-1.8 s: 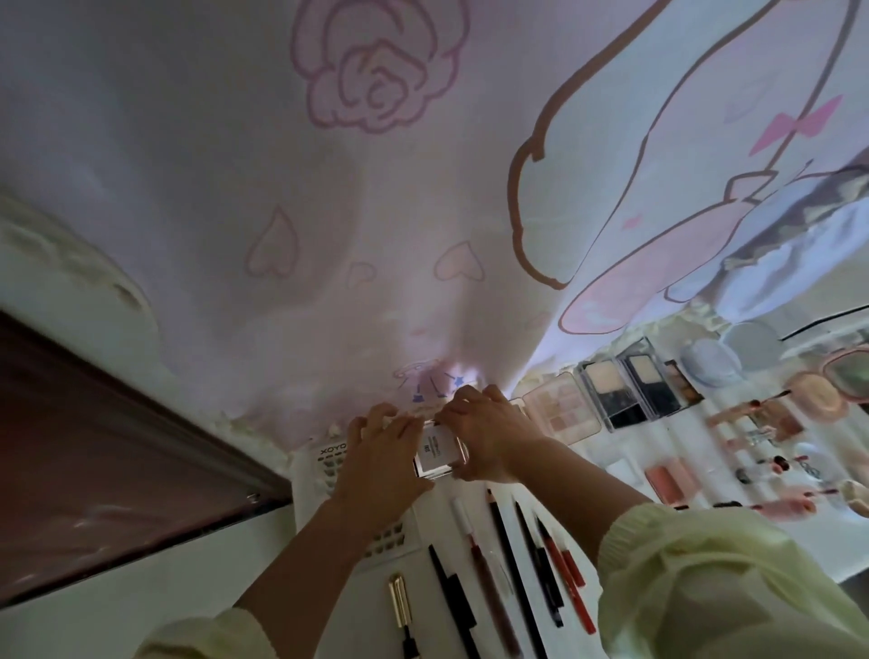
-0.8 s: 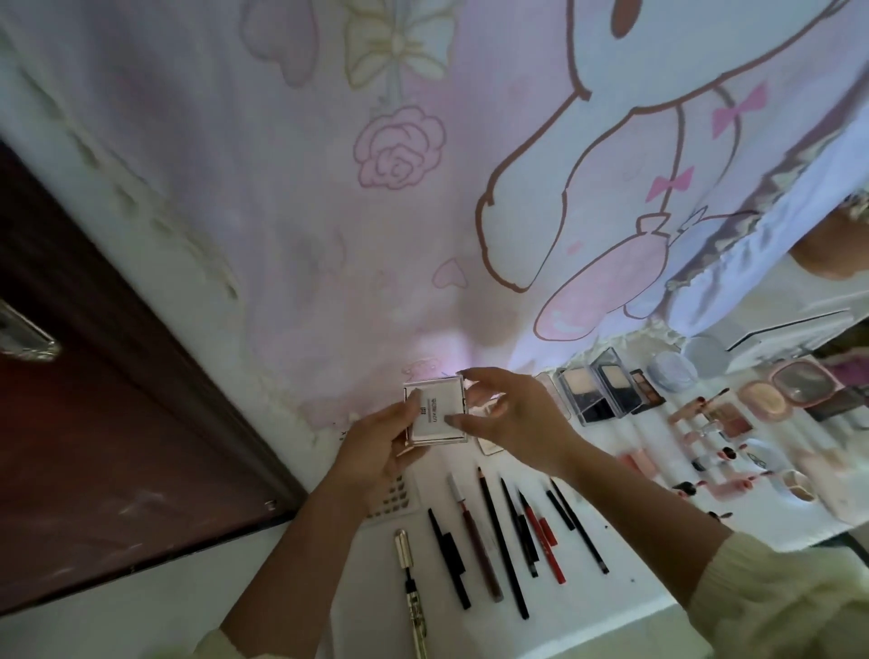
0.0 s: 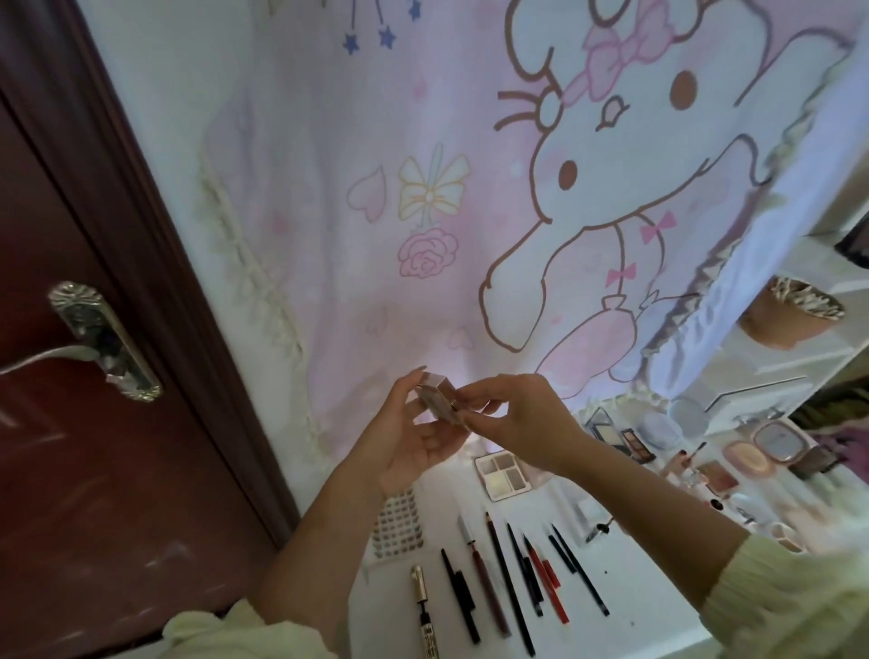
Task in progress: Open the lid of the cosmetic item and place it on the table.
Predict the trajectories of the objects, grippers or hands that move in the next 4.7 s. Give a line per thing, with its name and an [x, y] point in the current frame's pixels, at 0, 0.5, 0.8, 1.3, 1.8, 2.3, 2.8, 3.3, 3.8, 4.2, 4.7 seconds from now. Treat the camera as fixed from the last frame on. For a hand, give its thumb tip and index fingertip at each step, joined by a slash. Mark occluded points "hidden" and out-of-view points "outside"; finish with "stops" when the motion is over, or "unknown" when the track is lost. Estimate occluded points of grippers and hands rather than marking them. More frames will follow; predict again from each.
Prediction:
small square makeup compact: [440, 401] [439, 400] [441, 395] [442, 398] [441, 395] [443, 398] [444, 401] [441, 418] [455, 451] [460, 480] [458, 486]
left hand: [435, 372]/[459, 394] [429, 372]/[463, 406] [430, 365]/[459, 396] [434, 372]/[456, 390] [433, 371]/[462, 386] [430, 373]/[460, 388] [431, 375]/[461, 394] [426, 388]/[466, 415] [433, 432]/[440, 447] [455, 472]/[447, 483] [447, 476]/[441, 487]
right hand: [455, 410]/[447, 397] [445, 413]/[440, 401] [443, 418]/[436, 392] [434, 425]/[447, 395] [430, 423]/[425, 395] [434, 426]/[424, 400] [439, 404]/[433, 393] [478, 382]/[496, 395] [485, 417]/[506, 420] [484, 441]/[488, 454] [482, 455]/[489, 458]

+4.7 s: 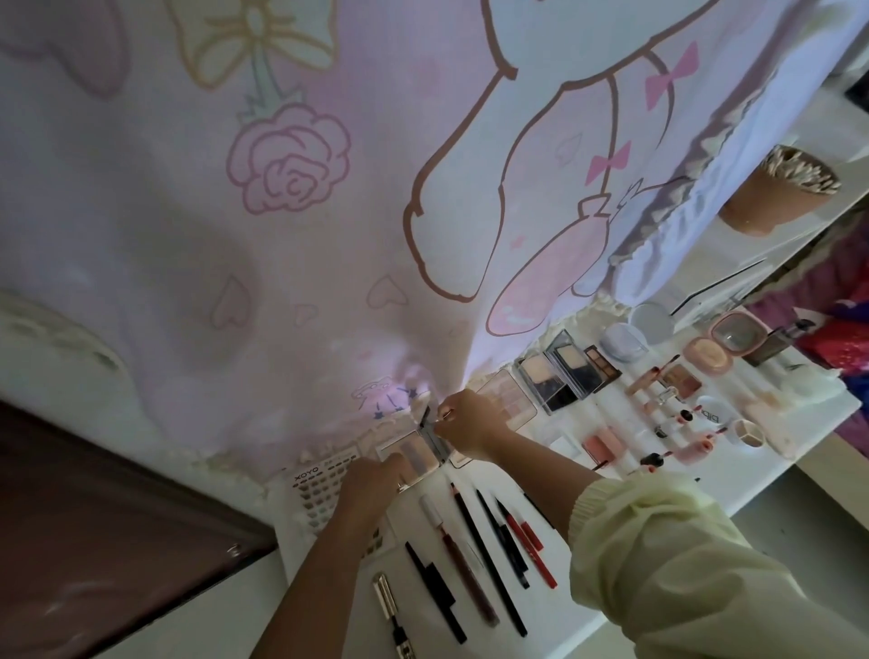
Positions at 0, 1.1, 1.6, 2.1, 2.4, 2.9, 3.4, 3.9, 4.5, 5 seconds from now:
clear false eyelash box: [330, 500] [340, 510] [333, 505] [363, 501] [369, 463] [429, 472] [428, 468] [413, 472] [400, 441] [376, 460]
left hand: [399, 461]/[394, 480] [313, 546]/[303, 538] [302, 517]/[306, 541] [317, 528]/[330, 524] [352, 533]/[348, 501] [358, 509]/[400, 507] [400, 530]/[415, 508] [346, 477]/[383, 484] [322, 455]/[351, 440] [336, 514]/[328, 416]
right hand: [438, 424]/[446, 422] [369, 503]/[380, 493] [353, 486]/[377, 503] [378, 469]/[395, 485] [415, 474]/[396, 459] [453, 461]/[441, 473] [451, 452]/[436, 475] [459, 423]/[445, 446] [454, 434]/[433, 463] [417, 460]/[442, 463]

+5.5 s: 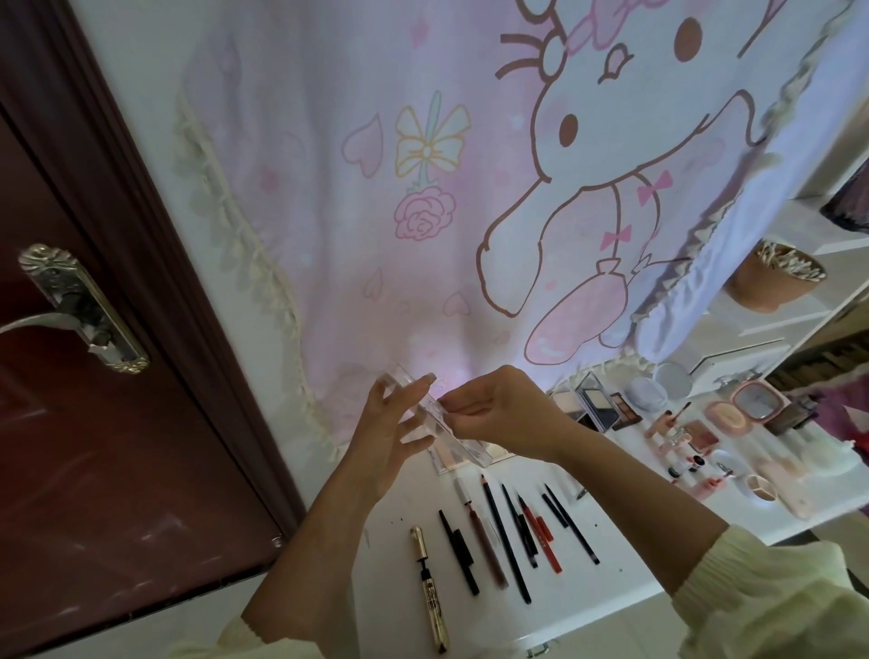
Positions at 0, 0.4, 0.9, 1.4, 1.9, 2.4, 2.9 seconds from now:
clear false eyelash box: [434, 414] [437, 418] [435, 419] [416, 435] [392, 464] [382, 467] [381, 464]
left hand: [433, 387]/[413, 381] [439, 391]/[419, 385] [432, 394]/[419, 391] [400, 392]/[424, 403] [356, 421]/[397, 434] [360, 474]/[368, 485] [375, 470]/[351, 479]
right hand: [444, 413]/[432, 410] [445, 430]/[428, 421] [440, 428]/[419, 406] [447, 388]/[440, 383] [464, 402]/[456, 413] [441, 426]/[434, 440] [433, 427]/[432, 445]

